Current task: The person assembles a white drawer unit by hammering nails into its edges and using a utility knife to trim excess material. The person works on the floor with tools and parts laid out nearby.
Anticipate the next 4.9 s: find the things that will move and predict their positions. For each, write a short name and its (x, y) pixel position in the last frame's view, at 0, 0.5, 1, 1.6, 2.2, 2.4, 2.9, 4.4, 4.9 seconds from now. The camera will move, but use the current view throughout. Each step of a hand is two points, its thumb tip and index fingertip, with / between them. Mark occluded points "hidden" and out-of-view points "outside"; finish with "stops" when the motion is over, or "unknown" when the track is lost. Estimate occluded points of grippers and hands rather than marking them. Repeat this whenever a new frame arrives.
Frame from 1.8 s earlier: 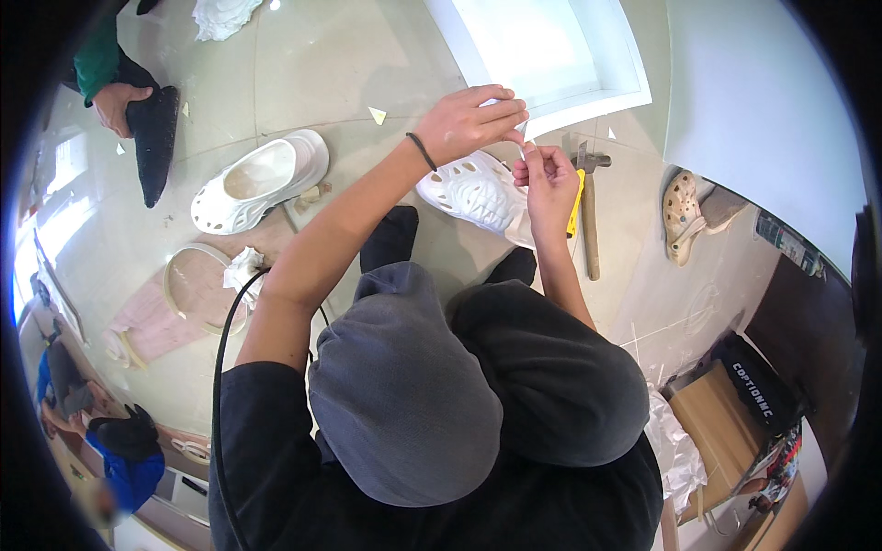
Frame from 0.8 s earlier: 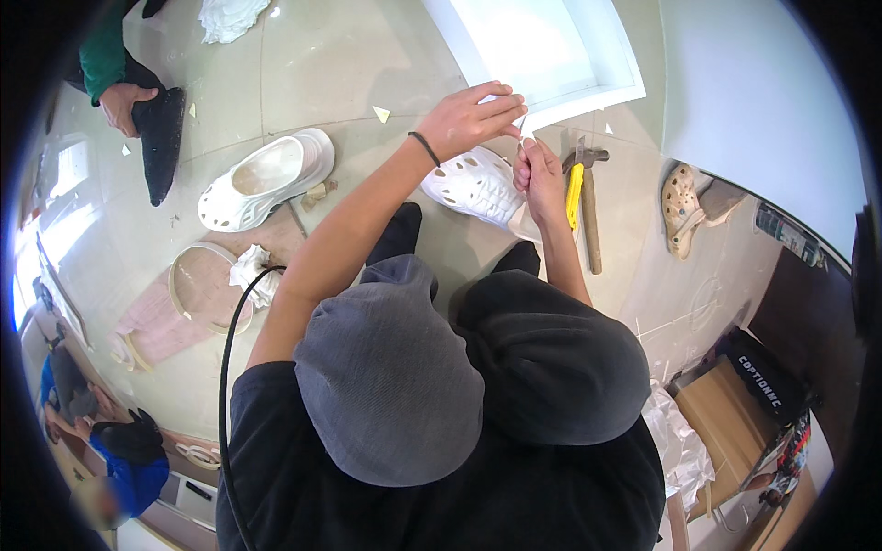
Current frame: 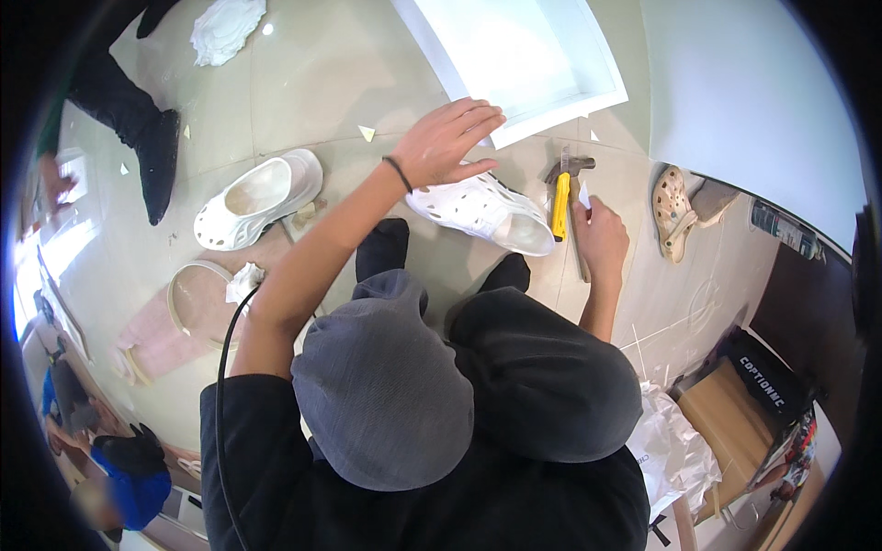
small white trim scrap: (584, 197) hidden hidden hidden hidden hidden (541, 189) stops
left hand: (494, 157)/(498, 115) (489, 159)/(487, 139) (484, 135)/(474, 145) (472, 99)/(465, 87) (482, 70)/(485, 72) (495, 65)/(490, 67) (484, 124)/(481, 119) (518, 144)/(513, 130) (497, 149)/(503, 115)
right hand: (578, 199)/(584, 216) (528, 185)/(541, 181) (502, 143)/(495, 159) (483, 167)/(500, 136) (490, 161)/(498, 134) (491, 155)/(498, 130) (467, 228)/(463, 216) (550, 138)/(544, 116) (523, 146)/(521, 120)

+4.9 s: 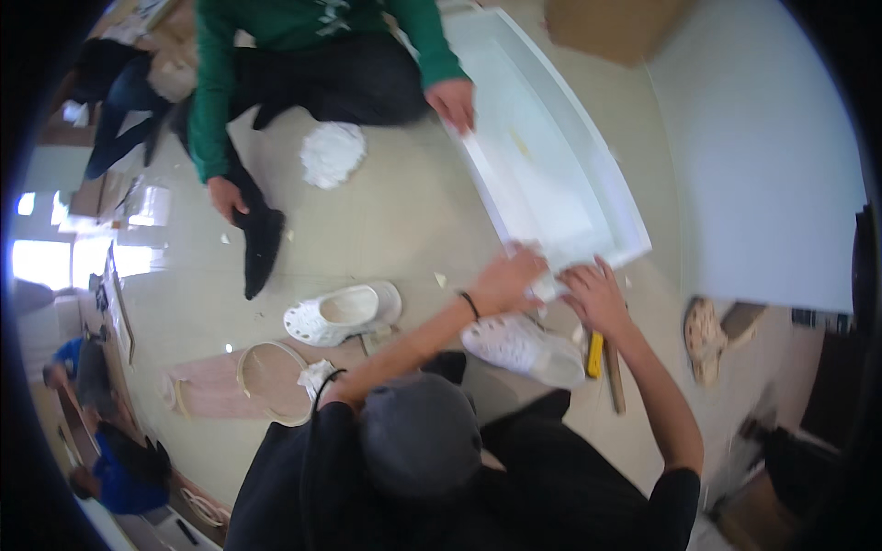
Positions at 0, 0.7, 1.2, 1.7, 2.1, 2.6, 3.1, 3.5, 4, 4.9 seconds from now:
white drawer: (544, 154) (544, 154) (544, 154) (544, 154) (544, 154) (544, 154) (544, 154) (544, 154) (550, 222) (544, 186)
claw hammer with wooden handle: (613, 369) (613, 369) (609, 339) (651, 346) (658, 336) (652, 299) (620, 294) (612, 311) (613, 298) (728, 221)
left hand: (540, 301)/(546, 272) (528, 295)/(532, 276) (529, 302)/(531, 282) (536, 306)/(522, 302) (540, 299)/(535, 307) (540, 301)/(539, 311) (529, 270)/(530, 303) (529, 270)/(529, 302) (510, 272)/(517, 295) (632, 264)/(634, 212)
right hand: (561, 297)/(560, 275) (548, 305)/(548, 282) (603, 350)/(616, 333) (638, 344)/(648, 346) (649, 328)/(660, 330) (684, 312)/(640, 266) (632, 306)/(607, 269) (629, 327)/(606, 286) (626, 317)/(606, 279) (761, 220)/(721, 203)

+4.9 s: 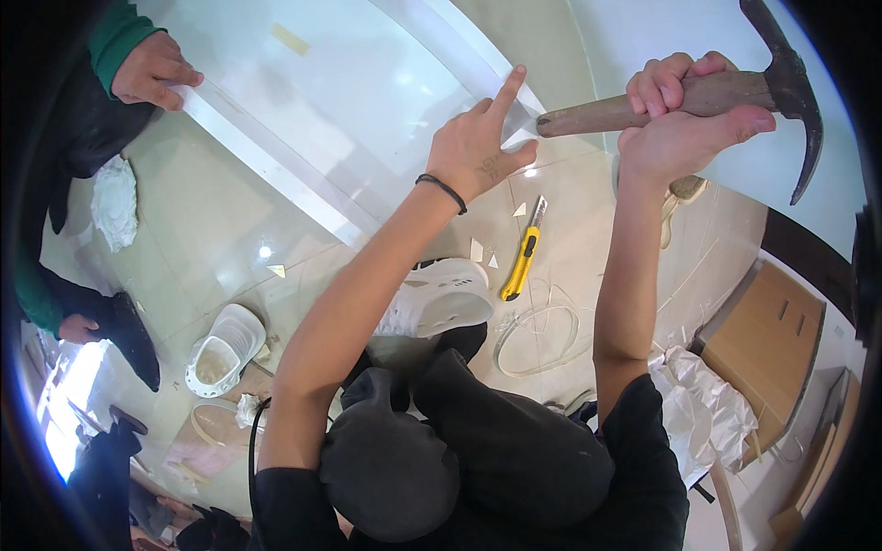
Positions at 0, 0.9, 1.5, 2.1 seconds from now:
white drawer: (345, 90) (324, 70) (314, 49) (219, 153)
claw hammer with wooden handle: (703, 99) (706, 149) (566, 223) (550, 194)
left hand: (528, 150)/(514, 70) (527, 148)/(534, 111) (501, 119)/(494, 114) (259, 321)/(267, 310)
right hand: (785, 139)/(689, 67) (781, 178)/(706, 115) (560, 223)/(573, 217) (547, 191)/(564, 187)

